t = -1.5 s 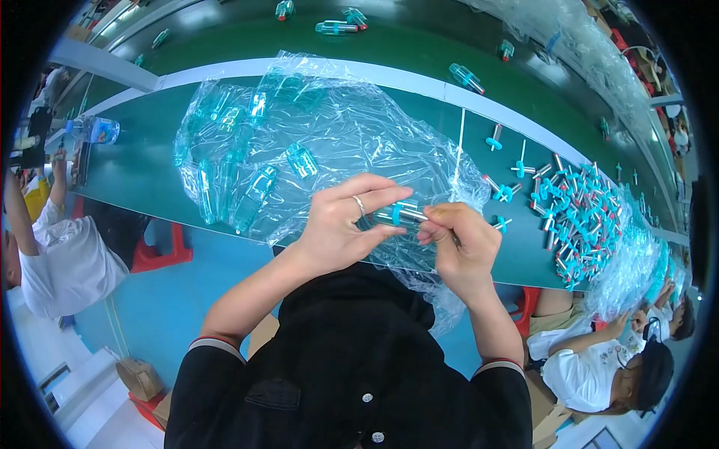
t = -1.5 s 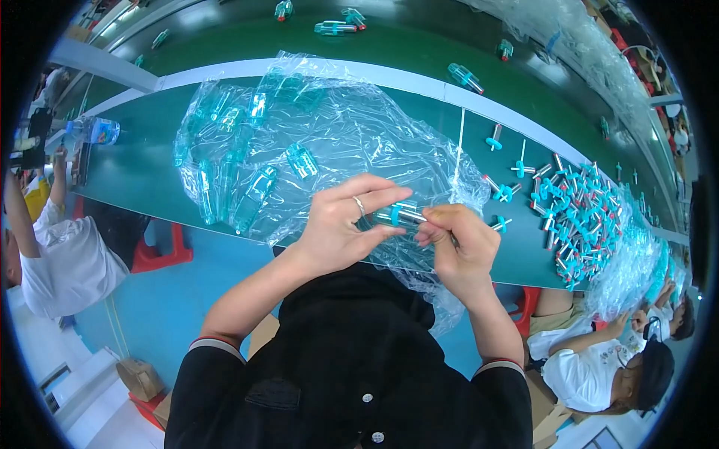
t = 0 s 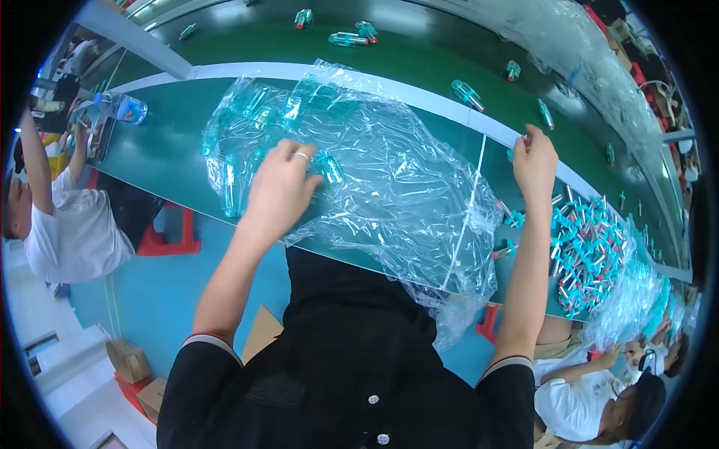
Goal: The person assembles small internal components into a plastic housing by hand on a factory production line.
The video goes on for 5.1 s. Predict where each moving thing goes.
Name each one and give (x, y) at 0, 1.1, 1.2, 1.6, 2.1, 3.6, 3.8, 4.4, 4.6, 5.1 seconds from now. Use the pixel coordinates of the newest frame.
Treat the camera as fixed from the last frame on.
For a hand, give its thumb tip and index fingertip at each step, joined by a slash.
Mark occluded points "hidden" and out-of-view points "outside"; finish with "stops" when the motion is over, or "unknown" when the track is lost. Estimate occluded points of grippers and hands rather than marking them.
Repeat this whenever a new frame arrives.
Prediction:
clear teal housing: (326, 166) (359, 189) (359, 192) (364, 208) (353, 206) (359, 221) (353, 224) (506, 92) stops
metal insert with teal collar: (516, 150) (390, 185) (391, 188) (389, 205) (382, 203) (387, 219) (381, 223) (514, 101) stops
clear teal housing: (280, 193) (280, 193) (280, 193) (280, 193) (280, 193) (280, 193) (280, 193) (287, 184) (280, 180) (185, 158)
left hand: (312, 182)/(311, 155) (381, 209)/(371, 167) (382, 213)/(372, 170) (391, 227)/(385, 183) (383, 228)/(378, 180) (399, 242)/(394, 198) (395, 243)/(390, 199) (291, 200)/(278, 178) (281, 193)/(274, 175) (176, 163)/(186, 152)
right hand: (511, 138)/(516, 135) (407, 188)/(402, 178) (407, 192)/(403, 180) (408, 206)/(404, 198) (406, 208)/(403, 200) (414, 224)/(408, 218) (406, 224)/(401, 222) (453, 185)/(459, 161) (401, 228)/(398, 194) (408, 224)/(409, 193)

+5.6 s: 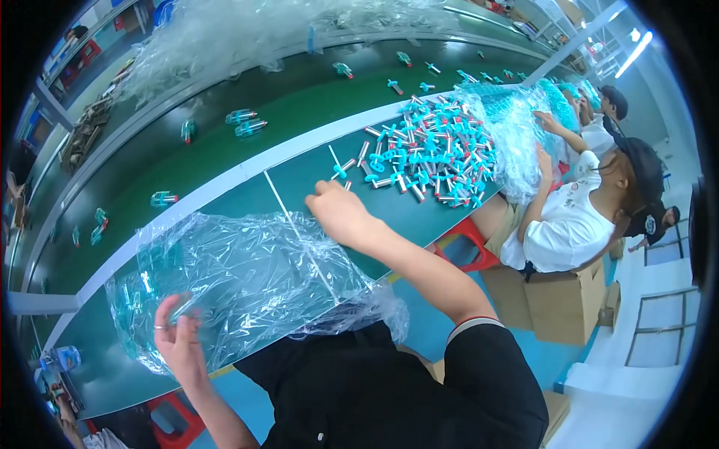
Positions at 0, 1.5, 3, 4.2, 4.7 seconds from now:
clear plastic bag: (242, 286) (242, 286) (242, 286) (231, 291) (223, 293)
clear teal housing: (183, 309) (253, 304) (188, 142) stops
metal insert with teal collar: (320, 191) (250, 296) (202, 139) stops
metal insert with teal collar: (353, 230) (353, 230) (353, 230) (207, 276) (208, 280)
left hand: (182, 318)/(170, 299) (282, 308)/(258, 278) (160, 335)/(149, 331) (141, 355)/(137, 349) (139, 347)/(138, 343)
right hand: (323, 214)/(315, 206) (294, 276)/(286, 276) (265, 257)/(255, 242) (212, 281)/(201, 276) (213, 286)/(202, 279)

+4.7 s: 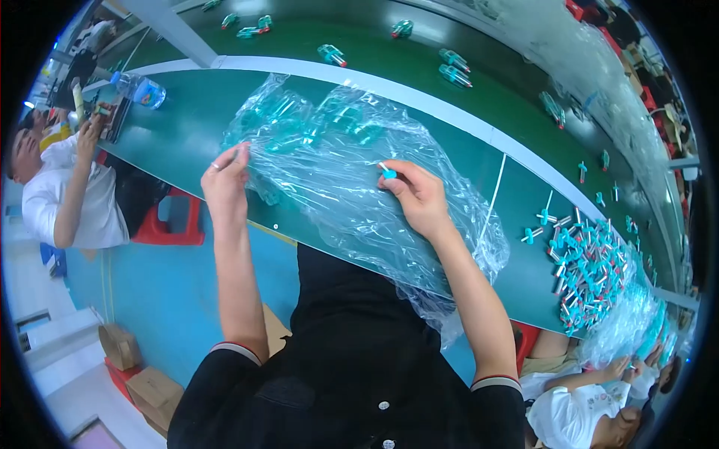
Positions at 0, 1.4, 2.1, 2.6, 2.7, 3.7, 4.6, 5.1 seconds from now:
clear plastic bag: (359, 185) (359, 191) (359, 191) (359, 191) (359, 191) (359, 191) (359, 191) (368, 202)
clear teal housing: hidden (358, 193) (358, 186) (355, 193) (353, 195) (433, 139) (479, 99) (479, 99)
metal insert with teal collar: (389, 174) (392, 191) (387, 186) (381, 193) (379, 195) (434, 157) (494, 101) (494, 101)
left hand: (248, 148)/(248, 144) (377, 208)/(375, 174) (372, 200)/(372, 170) (373, 206)/(372, 175) (372, 207)/(372, 177) (293, 214)/(280, 182) (276, 219)/(267, 203) (274, 218)/(270, 194)
right hand: (387, 182)/(383, 167) (394, 198)/(394, 188) (397, 191)/(397, 181) (391, 198)/(391, 190) (389, 197)/(390, 192) (434, 165)/(430, 149) (521, 180)/(534, 162) (383, 223)/(386, 183)

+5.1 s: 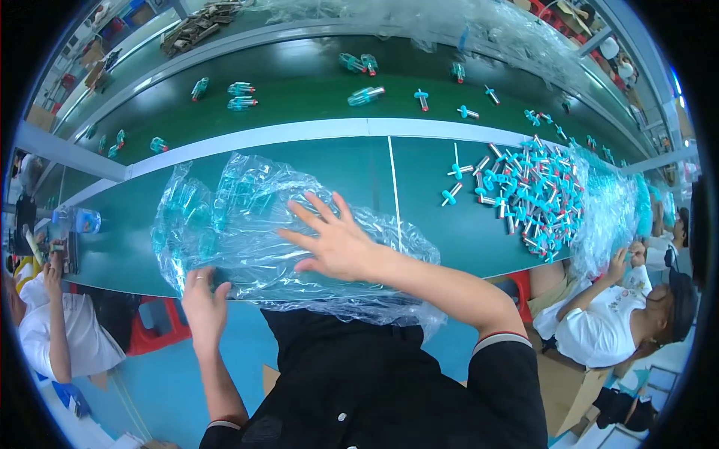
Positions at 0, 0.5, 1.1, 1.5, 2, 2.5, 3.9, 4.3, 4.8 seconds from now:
clear teal housing: (206, 277) (126, 276) (297, 234) (309, 232) (301, 243) (296, 248) (382, 144) (348, 115) (348, 115)
metal insert with teal collar: (452, 194) (452, 194) (449, 191) (359, 225) (350, 239) (337, 243) (404, 143) (366, 109) (366, 109)
clear teal housing: hidden hidden hidden hidden hidden hidden (196, 224) (198, 228) (143, 259)
metal insert with teal collar: (462, 169) (462, 169) (462, 169) (462, 169) (462, 169) (462, 169) hidden (463, 157) (305, 197)
left hand: (220, 289)/(207, 270) (119, 282)/(117, 268) (327, 247)/(318, 211) (341, 248)/(335, 213) (352, 262)/(349, 222) (346, 267)/(345, 225) (239, 231)/(217, 214) (225, 236)/(207, 230) (144, 247)/(139, 242)
right hand: (302, 253)/(288, 219) (337, 203)/(329, 187) (455, 196)/(452, 185) (372, 230)/(368, 214) (368, 244)/(364, 231) (369, 249)/(366, 237) (418, 149)/(415, 149) (475, 166)/(471, 157) (309, 211)/(306, 203)

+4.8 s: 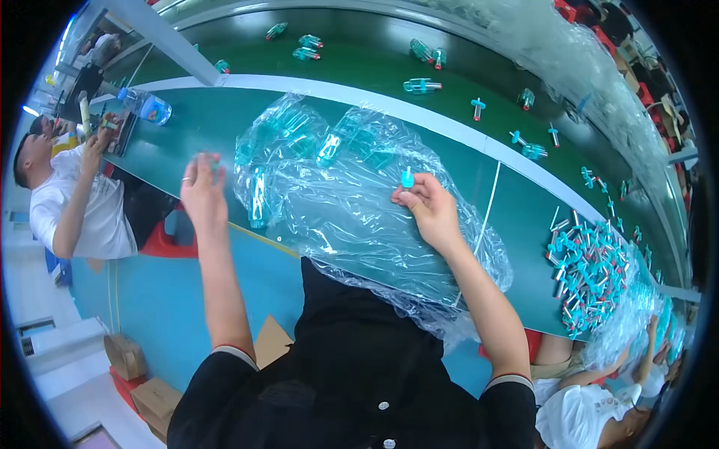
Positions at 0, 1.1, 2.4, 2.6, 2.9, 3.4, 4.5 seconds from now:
clear plastic bag: (365, 208) (365, 208) (365, 208) (365, 208) (365, 208) (378, 214) (388, 211)
clear teal housing: (210, 168) (380, 211) (365, 214) (376, 207) (478, 125) (538, 133) (538, 133)
metal insert with teal collar: (408, 182) (404, 209) (387, 214) (398, 208) (482, 143) (526, 127) (526, 127)
left hand: (217, 157)/(212, 150) (389, 228)/(386, 197) (377, 232)/(373, 203) (374, 221)/(364, 177) (378, 197)/(381, 156) (385, 187)/(384, 161) (396, 203)/(401, 177)
right hand: (403, 196)/(404, 187) (407, 212)/(403, 202) (400, 216)/(397, 215) (409, 207)/(407, 204) (489, 159)/(483, 155) (443, 168)/(441, 154) (448, 199)/(450, 179)

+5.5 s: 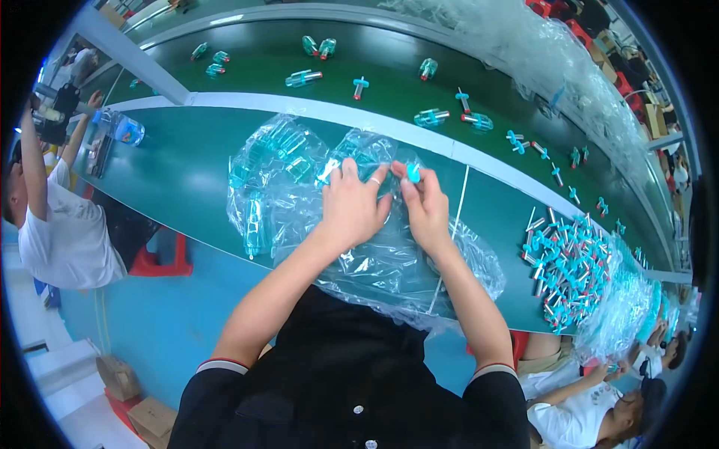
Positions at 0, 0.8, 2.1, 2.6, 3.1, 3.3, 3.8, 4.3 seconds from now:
clear teal housing: (362, 174) (342, 185) (360, 204) (355, 208) stops
metal insert with teal collar: (413, 174) (395, 190) (385, 202) (378, 207) stops
left hand: (385, 199)/(386, 167) (348, 203)/(339, 168) (363, 221)/(364, 190) stops
right hand: (408, 180)/(408, 172) (396, 195)/(400, 185) (394, 206)/(396, 198) (391, 209)/(390, 204) stops

